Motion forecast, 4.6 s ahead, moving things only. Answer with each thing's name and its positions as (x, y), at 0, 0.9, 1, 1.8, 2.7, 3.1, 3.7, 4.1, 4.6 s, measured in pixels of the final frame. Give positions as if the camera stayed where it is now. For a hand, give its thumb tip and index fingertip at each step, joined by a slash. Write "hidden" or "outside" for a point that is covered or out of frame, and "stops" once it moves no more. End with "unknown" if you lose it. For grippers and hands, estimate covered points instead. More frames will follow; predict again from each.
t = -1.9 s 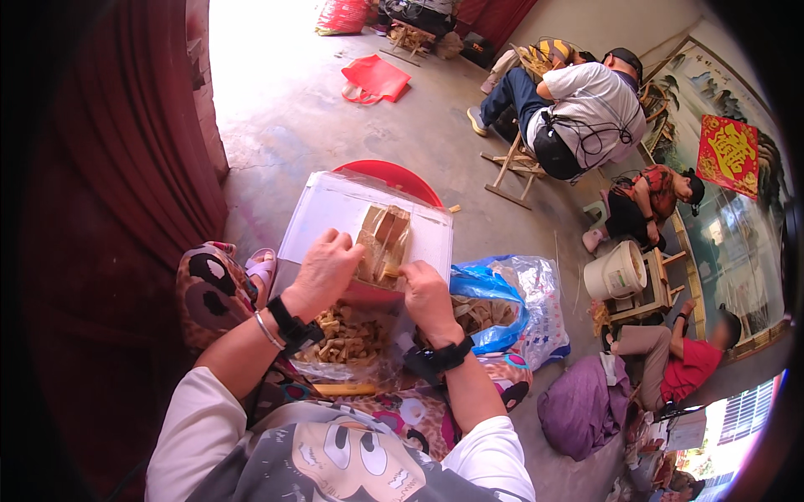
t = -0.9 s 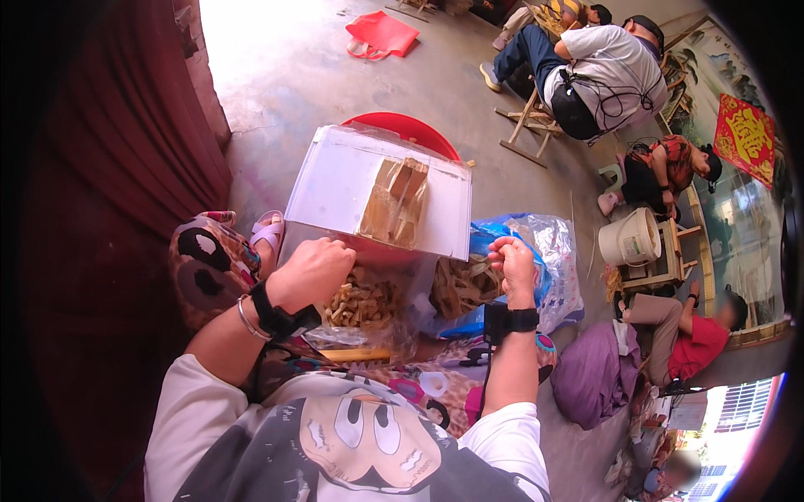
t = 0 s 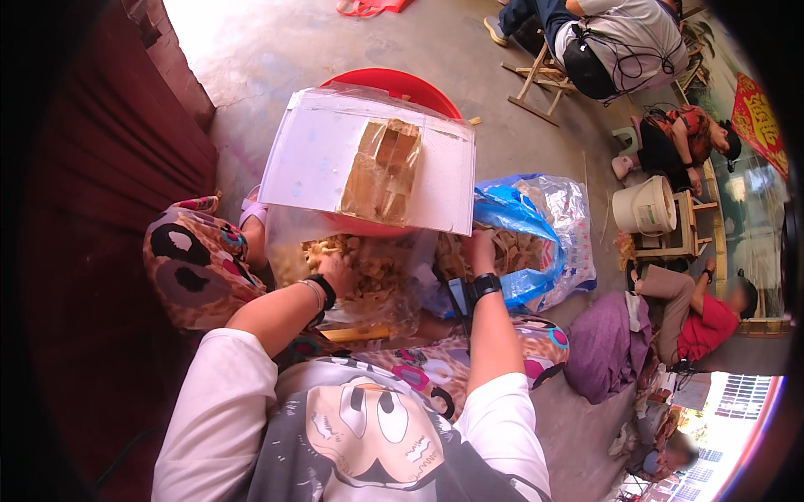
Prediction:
long tan tofu skin strip: hidden hidden hidden (643, 353) (532, 343) (482, 300) (420, 295) (428, 254) (449, 234)
left hand: (351, 283)/(354, 269) (356, 307)/(353, 308) (358, 305)/(356, 305) (456, 308)/(463, 256) (258, 310)/(259, 295) (321, 309)/(315, 287) (397, 309)/(406, 300) (336, 251)/(342, 237) (335, 208)/(357, 181)
right hand: (462, 240)/(459, 241) (438, 273)/(445, 270) (451, 247)/(456, 251) (687, 463)/(671, 415) (690, 215)/(676, 188) (628, 224)/(620, 201) (435, 298)/(427, 261) (505, 269)/(502, 260) (537, 251)/(534, 248)

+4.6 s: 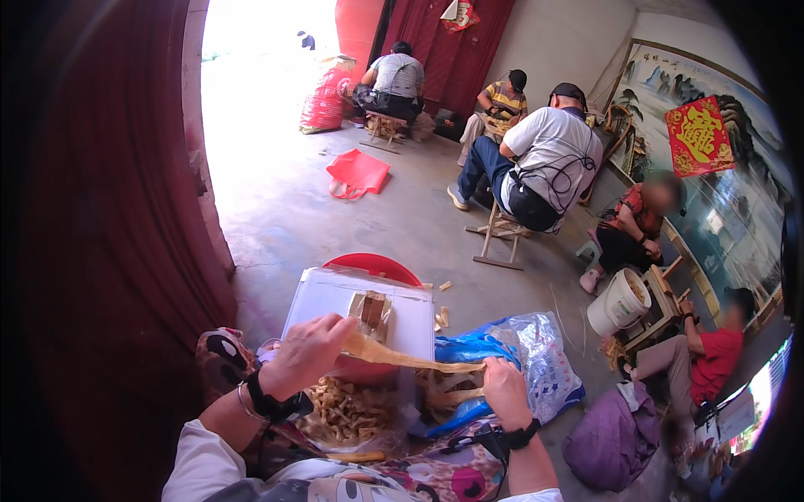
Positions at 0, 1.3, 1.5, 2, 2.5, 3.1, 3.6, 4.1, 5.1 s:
long tan tofu skin strip: (415, 361) (372, 375) (376, 374) (385, 352) (376, 365) (383, 362) (381, 383) (370, 369) (372, 371)
left hand: (338, 342)/(351, 325) (366, 366)/(377, 350) (357, 369)/(367, 355) (355, 364)/(357, 355) (375, 373)/(370, 396) (374, 366)/(380, 358) (374, 381)/(376, 368) (364, 377)/(365, 367) (365, 374)/(363, 363)
right hand: (491, 368)/(489, 367) (380, 380)/(373, 388) (383, 378)/(382, 387) (405, 353)/(395, 359) (378, 377)/(372, 360) (389, 367)/(376, 363) (382, 366)/(375, 362) (372, 378)/(370, 361) (376, 377)/(373, 368)

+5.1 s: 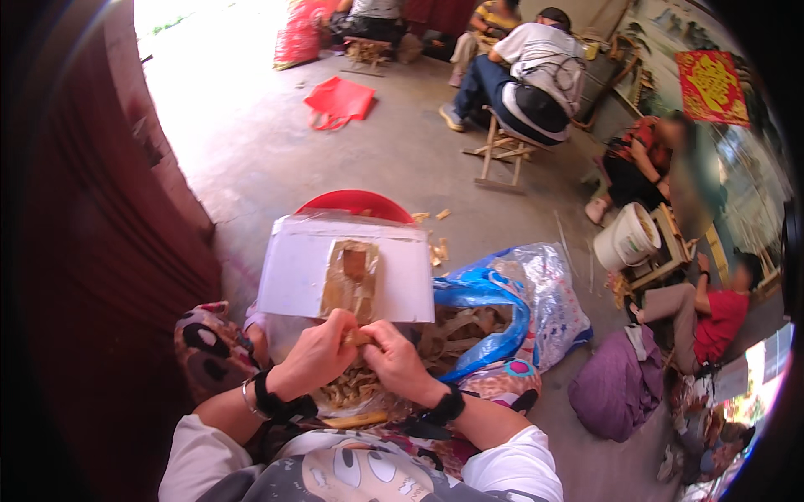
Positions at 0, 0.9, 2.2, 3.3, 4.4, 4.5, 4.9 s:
long tan tofu skin strip: (359, 338) (362, 326) (360, 341) (364, 324) (378, 329) (374, 326) (370, 339)
left hand: (351, 342)/(348, 329) (361, 344)/(349, 332) (345, 335)/(347, 337) (332, 327)/(336, 309) (364, 342)/(370, 328) (355, 342)/(358, 326) (356, 346)/(359, 329)
right hand: (364, 345)/(359, 334) (368, 329)/(357, 320) (366, 337)/(363, 338) (373, 324)/(371, 323) (382, 326)/(370, 325) (382, 319)/(371, 320) (362, 341)/(361, 329)

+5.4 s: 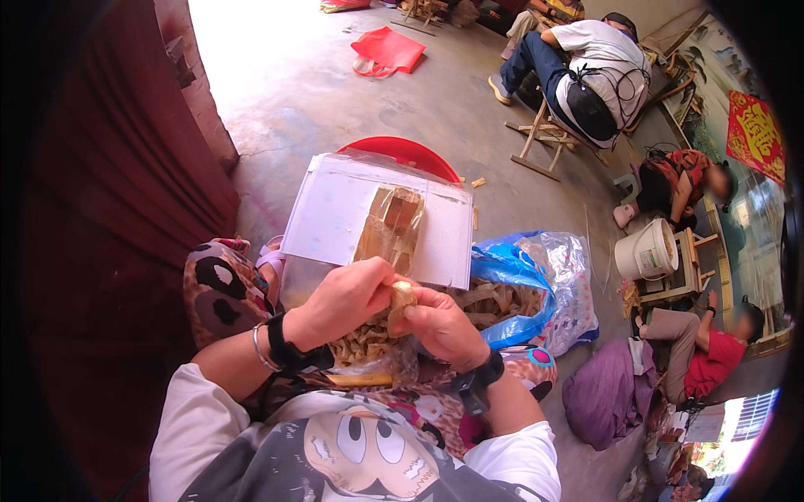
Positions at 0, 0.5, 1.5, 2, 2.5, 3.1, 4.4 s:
long tan tofu skin strip: (401, 301) (403, 294) (395, 298) (400, 239) (392, 297) (410, 280) (403, 291)
left hand: (388, 289)/(384, 280) (387, 290)/(377, 305) (380, 294)/(375, 294) (363, 239)/(370, 229) (369, 279)/(385, 265) (386, 287)/(399, 281) (394, 300)/(385, 296)
right hand: (405, 304)/(388, 288) (417, 290)/(400, 285) (408, 304)/(402, 297) (418, 249)/(418, 243) (399, 297)/(387, 297) (407, 295)/(402, 278) (410, 293)/(394, 286)

